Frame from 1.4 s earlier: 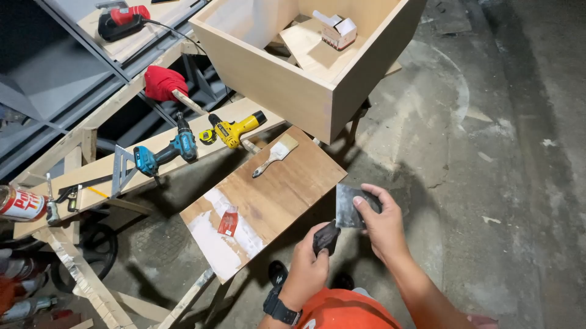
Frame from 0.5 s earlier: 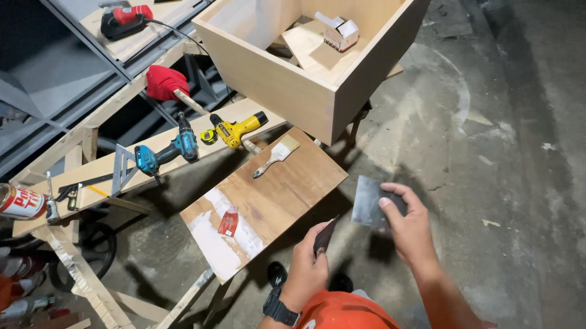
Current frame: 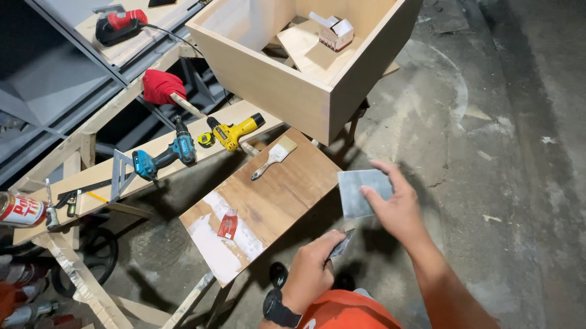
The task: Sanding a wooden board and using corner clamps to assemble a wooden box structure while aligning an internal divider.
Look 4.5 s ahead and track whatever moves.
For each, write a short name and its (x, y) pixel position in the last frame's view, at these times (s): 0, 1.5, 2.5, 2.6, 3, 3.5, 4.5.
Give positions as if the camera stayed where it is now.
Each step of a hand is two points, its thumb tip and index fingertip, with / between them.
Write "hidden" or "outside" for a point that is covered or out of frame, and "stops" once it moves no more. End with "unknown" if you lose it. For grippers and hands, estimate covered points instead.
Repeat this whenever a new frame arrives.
gray metal scraper blade: (363, 192) (347, 214) (363, 217) (349, 230) (363, 214) (361, 210) (333, 232)
dark metal scraper blade: (340, 246) (318, 230) (319, 225) (321, 225) (307, 230) (307, 229) (305, 268)
left hand: (319, 264)/(346, 235) (292, 250)/(314, 221) (304, 244)/(315, 218) (310, 243)/(318, 218) (306, 232)/(307, 225) (303, 233)/(304, 217) (311, 217)/(312, 219)
right hand: (366, 191)/(370, 165) (368, 228)/(347, 213) (371, 222)/(373, 228) (357, 236)/(351, 222) (373, 212)/(368, 217) (370, 207)/(367, 205) (343, 229)/(340, 225)

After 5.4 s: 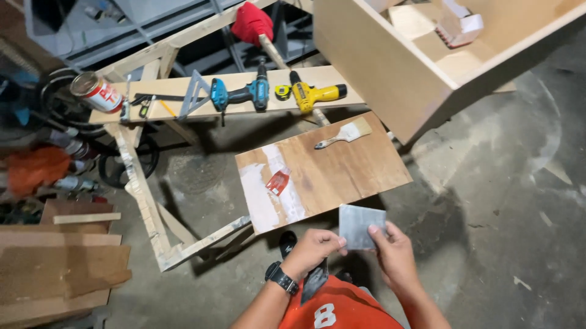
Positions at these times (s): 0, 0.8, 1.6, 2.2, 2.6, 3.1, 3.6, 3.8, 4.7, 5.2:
gray metal scraper blade: (362, 227) (312, 192) (300, 184) (309, 196) (289, 196) (256, 184) (242, 159) (240, 163) (238, 173) hidden
dark metal scraper blade: (314, 280) (239, 252) (220, 266) (236, 239) (240, 248) (252, 247) (247, 276) (259, 275) (260, 269) (259, 267)
left hand: (345, 241)/(346, 252) (249, 225)/(252, 189) (234, 238)/(230, 247) (237, 210)/(249, 191) (242, 219)/(251, 213) (245, 220)/(248, 206) (254, 237)/(249, 249) (264, 238)/(255, 251) (258, 235)/(263, 241) (257, 236)/(260, 244)
right hand: (372, 227)/(367, 223) (318, 187)/(319, 189) (307, 180)/(305, 181) (317, 192)/(313, 194) (295, 187)/(293, 189) (260, 183)/(262, 186) (241, 157)/(244, 155) (238, 161)/(243, 160) (246, 180)/(244, 174) (252, 189)/(247, 192)

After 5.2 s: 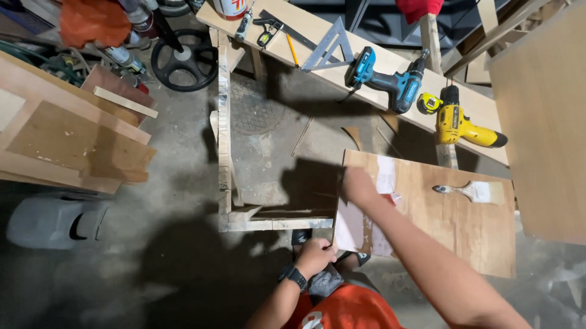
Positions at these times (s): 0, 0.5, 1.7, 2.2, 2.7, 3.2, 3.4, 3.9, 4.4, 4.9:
gray metal scraper blade: hidden hidden (346, 222) (343, 228) (337, 232) (376, 220) (390, 243) (473, 301) outside outside
dark metal scraper blade: (324, 281) (323, 282) (324, 281) (324, 282) (320, 283) (318, 261) (344, 263) (414, 314) outside outside
left hand: (334, 248)/(333, 257) (335, 247)/(333, 256) (336, 250)/(335, 253) (337, 251)/(335, 254) (335, 254)/(334, 254) (346, 215)/(349, 207) (377, 222)/(373, 230) (459, 283)/(454, 287) (468, 318)/outside outside/(473, 307)
right hand: (349, 195)/(345, 198) (344, 215)/(344, 209) (347, 230)/(354, 223) (343, 235)/(351, 226) (339, 235)/(342, 230) (383, 225)/(377, 219) (393, 253)/(394, 250) (474, 299)/(463, 296) outside outside

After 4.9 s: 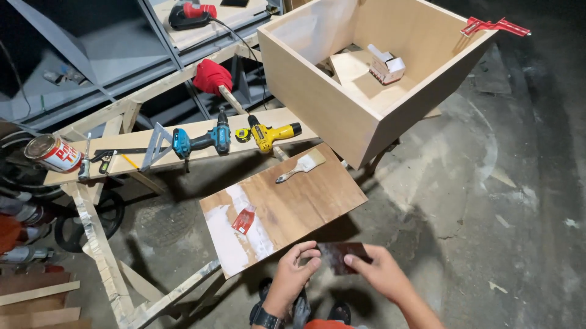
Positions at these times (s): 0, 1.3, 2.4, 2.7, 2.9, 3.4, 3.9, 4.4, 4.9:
gray metal scraper blade: (344, 258) (357, 264) (277, 211) (275, 209) (291, 203) (290, 203) hidden hidden hidden
dark metal scraper blade: (300, 309) outside (262, 232) (264, 219) (287, 208) hidden hidden hidden hidden
left hand: (319, 259)/(317, 244) (271, 286)/(271, 306) (256, 204)/(260, 213) (246, 196)/(260, 202) (246, 206)/(253, 209) (257, 214)/(257, 225) (287, 182)/(294, 178) (283, 167)/(293, 180) (276, 172)/(289, 171)
right hand: (345, 258)/(341, 260) (361, 260)/(357, 258) (280, 202)/(279, 202) (280, 203)/(279, 203) (294, 200)/(293, 201) (298, 197)/(296, 191) (294, 193)/(289, 178) (295, 201)/(295, 192) (283, 189)/(278, 171)

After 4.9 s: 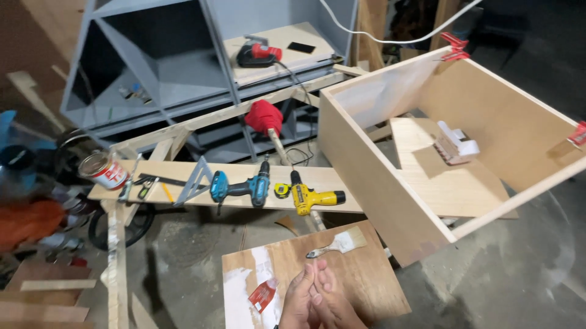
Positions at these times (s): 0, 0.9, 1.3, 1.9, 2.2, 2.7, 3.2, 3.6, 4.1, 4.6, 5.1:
left hand: (311, 264)/(326, 262) (241, 309)/outside (277, 294)/(282, 288) (307, 258)/(322, 262) (304, 252)/(313, 282) (300, 249)/(317, 274) (301, 250)/(323, 265) (301, 256)/(323, 263) (263, 289)/(260, 280) (262, 311)/(258, 299) (265, 311)/(260, 285)
right hand: (316, 294)/(314, 264) (280, 315)/(273, 307) (302, 286)/(294, 289) (298, 314)/(294, 277) (299, 271)/(310, 274) (312, 274)/(311, 262) (323, 289)/(320, 259) (317, 288)/(314, 258) (342, 277)/(342, 290) (318, 315)/(312, 297) (333, 308)/(333, 296)

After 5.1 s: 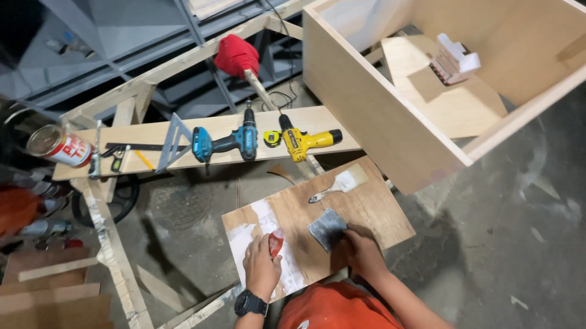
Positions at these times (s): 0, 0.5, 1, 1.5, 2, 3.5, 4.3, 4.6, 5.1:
left hand: (277, 257)/(268, 235) (304, 251)/(306, 234) (330, 272)/(336, 255) (332, 282)/(338, 264) (327, 291)/(329, 273) outside outside/(329, 324) outside/(330, 318) (336, 325)/(331, 308)
right hand: (344, 244)/(342, 233) (344, 276)/(343, 276) (378, 255)/(380, 254) (379, 246)/(371, 247) (370, 251)/(369, 247) (368, 275)/(388, 253) (372, 284)/(375, 249) (371, 277)/(381, 249) (384, 271)/(372, 254)

